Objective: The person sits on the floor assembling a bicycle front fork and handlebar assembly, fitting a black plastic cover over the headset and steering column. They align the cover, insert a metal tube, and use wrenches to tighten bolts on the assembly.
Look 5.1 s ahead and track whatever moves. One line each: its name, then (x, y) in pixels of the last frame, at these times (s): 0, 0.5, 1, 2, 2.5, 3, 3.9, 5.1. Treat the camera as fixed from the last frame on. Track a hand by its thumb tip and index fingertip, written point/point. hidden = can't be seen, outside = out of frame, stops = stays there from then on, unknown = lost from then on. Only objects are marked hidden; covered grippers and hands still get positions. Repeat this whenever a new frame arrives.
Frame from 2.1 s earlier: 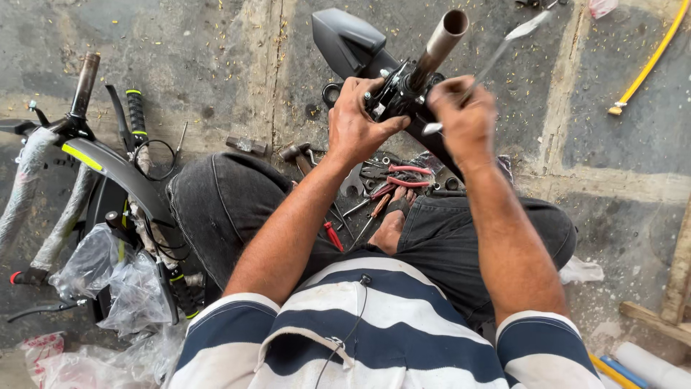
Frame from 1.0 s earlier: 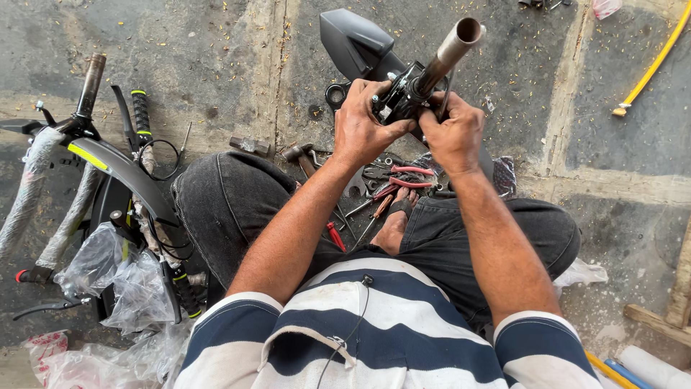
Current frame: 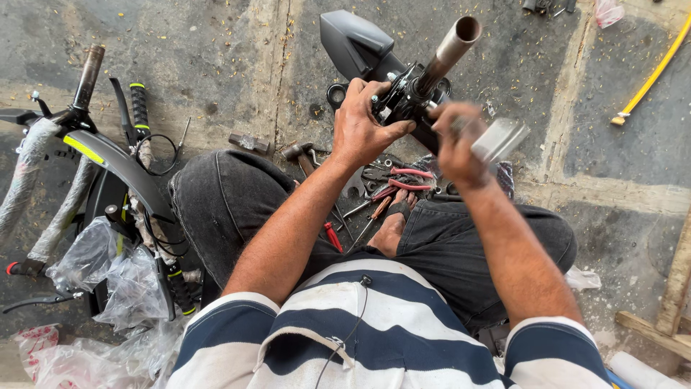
bicycle fork with black, red-striped mudguard: (408, 96) (408, 98) (418, 101) (435, 120) (431, 123) (418, 104) (420, 104) (424, 103)
silver offset ring wrench: (466, 126) (461, 120) (528, 80) (521, 78) (519, 78) (565, 120) (502, 58) (457, 167)
left hand: (411, 127)/(388, 86) (411, 128)/(388, 86) (424, 134)/(399, 90) (397, 118)/(397, 124) (397, 132)/(408, 122) (379, 97)/(393, 103) (389, 109)/(396, 114) (393, 107)/(398, 117)
right hand: (441, 112)/(445, 110) (445, 109)/(448, 110) (502, 86)/(500, 82) (468, 96)/(474, 97) (463, 98)/(467, 101) (531, 118)/(519, 118) (488, 64)/(477, 73) (439, 142)/(442, 130)

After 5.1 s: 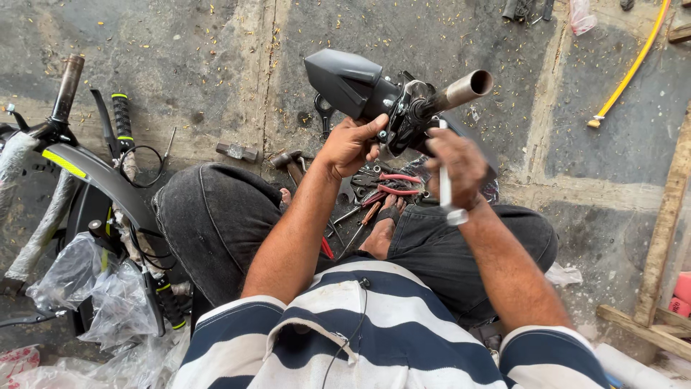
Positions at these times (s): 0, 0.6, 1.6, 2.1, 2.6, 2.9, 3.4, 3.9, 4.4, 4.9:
bicycle fork with black, red-striped mudguard: (411, 112) (409, 112) (390, 118) (386, 114) (402, 114) (407, 115) (405, 112) (404, 110) (407, 116) (405, 122)
silver offset ring wrench: (445, 175) (455, 175) (426, 179) (424, 172) (496, 86) (450, 170) (488, 115) (483, 67) (481, 79) (481, 142)
left hand: (381, 116)/(386, 125) (378, 117)/(382, 127) (362, 118)/(354, 128) (363, 115)/(350, 132) (374, 115)/(378, 120) (377, 116)/(377, 128) (375, 115)/(376, 132) (377, 111)/(375, 130) (377, 117)/(381, 117) (379, 118)/(383, 124)
right hand: (427, 152)/(430, 140) (431, 156)/(442, 146) (413, 172)/(422, 162) (415, 168)/(421, 155) (480, 85)/(463, 97) (437, 150)/(439, 147) (472, 109)/(456, 114) (480, 66)/(461, 81) (477, 83)/(459, 94) (463, 129)/(450, 127)

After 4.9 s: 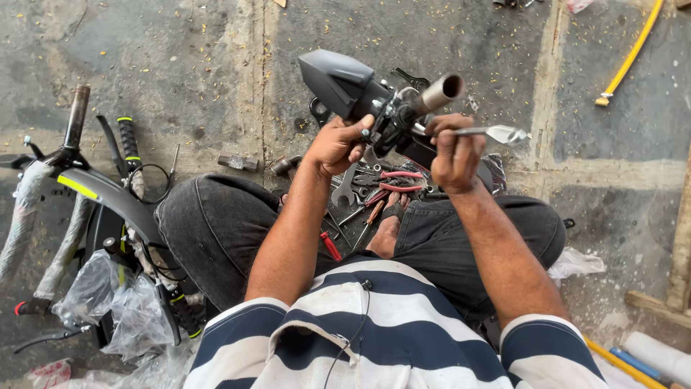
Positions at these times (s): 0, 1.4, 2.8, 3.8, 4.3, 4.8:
silver offset ring wrench: (471, 131) (474, 72) (488, 95) (444, 159) (485, 102) (487, 94)
right hand: (450, 119)/(439, 118) (463, 81)/(449, 87) (475, 93)/(462, 103) (428, 143)/(431, 141) (465, 106)/(457, 111) (466, 97)/(457, 103)

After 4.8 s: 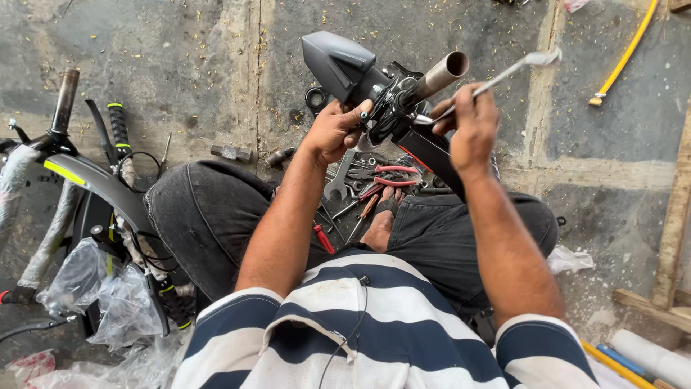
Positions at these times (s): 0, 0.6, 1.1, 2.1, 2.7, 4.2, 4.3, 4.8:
bicycle fork with black, red-striped mudguard: (394, 105) (387, 101) (365, 102) (382, 132) (364, 103) (370, 109) (371, 110) (376, 118)
silver offset ring wrench: (484, 88) (469, 81) (455, 107) (446, 117) (422, 89) (457, 146) (452, 145) (469, 133)
left hand: (368, 101)/(369, 101) (357, 86)/(356, 83) (316, 84)/(325, 71) (365, 86)/(405, 82) (376, 93)/(386, 88) (377, 100)/(387, 82) (377, 93)/(386, 82) (373, 80)/(380, 89)
right hand: (463, 89)/(454, 96) (462, 71)/(448, 84) (452, 97)/(437, 103) (418, 129)/(415, 126) (406, 91)/(401, 95) (445, 138)/(447, 131) (442, 143)/(445, 126) (425, 148)/(426, 148)

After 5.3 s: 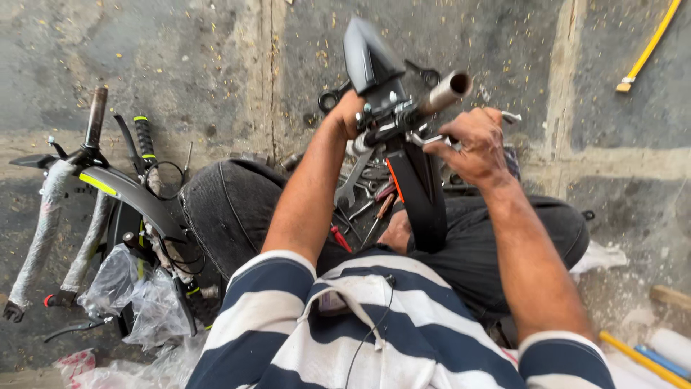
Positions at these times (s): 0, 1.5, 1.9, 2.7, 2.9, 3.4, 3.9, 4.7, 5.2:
silver offset ring wrench: (464, 129) (463, 127) (479, 128) (475, 117) (469, 115) (465, 121) (454, 127) (460, 117) (467, 111)
left hand: (383, 84)/(390, 88) (377, 96)/(384, 94) (377, 94)/(385, 94) (377, 92)/(386, 90) (376, 91)/(385, 92) (378, 94)/(386, 92) (381, 104)/(386, 102) (383, 119)/(363, 85) (377, 138)/(384, 86)
right hand: (419, 149)/(442, 133) (416, 151)/(443, 134) (416, 147)/(451, 143) (421, 153)/(455, 143) (422, 146)/(447, 142) (416, 150)/(441, 133) (415, 147)/(434, 139) (410, 149)/(434, 130) (417, 136)/(438, 132)

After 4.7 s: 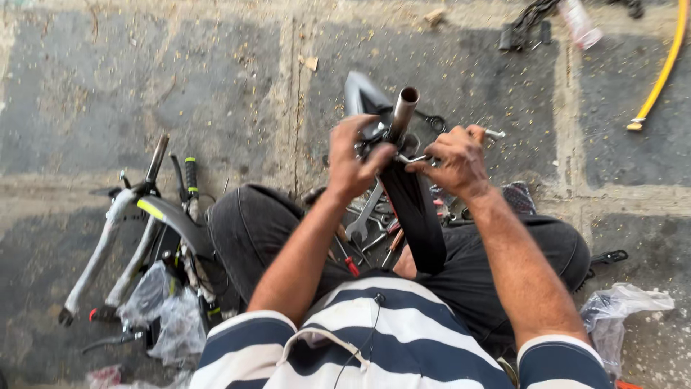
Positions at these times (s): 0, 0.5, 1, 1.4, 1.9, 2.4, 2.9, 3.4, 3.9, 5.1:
silver offset ring wrench: (450, 146) (455, 140) (459, 134) (441, 143) (445, 135) (449, 146) (456, 140) (447, 143) (453, 134) (419, 218)
left hand: (380, 148)/(361, 120) (379, 167)/(382, 123) (379, 167)/(384, 123) (381, 171)/(386, 130) (380, 169)/(387, 128) (380, 172)/(388, 130) (382, 170)/(386, 130) (381, 171)/(387, 133) (381, 169)/(387, 130) (371, 154)/(364, 117)
right hand: (407, 174)/(429, 159) (413, 163)/(432, 159) (424, 165)/(440, 161) (410, 165)/(426, 160) (413, 166)/(428, 161) (407, 171)/(425, 155) (408, 170)/(427, 159) (413, 167)/(427, 163) (416, 166)/(430, 159) (386, 241)/(402, 230)

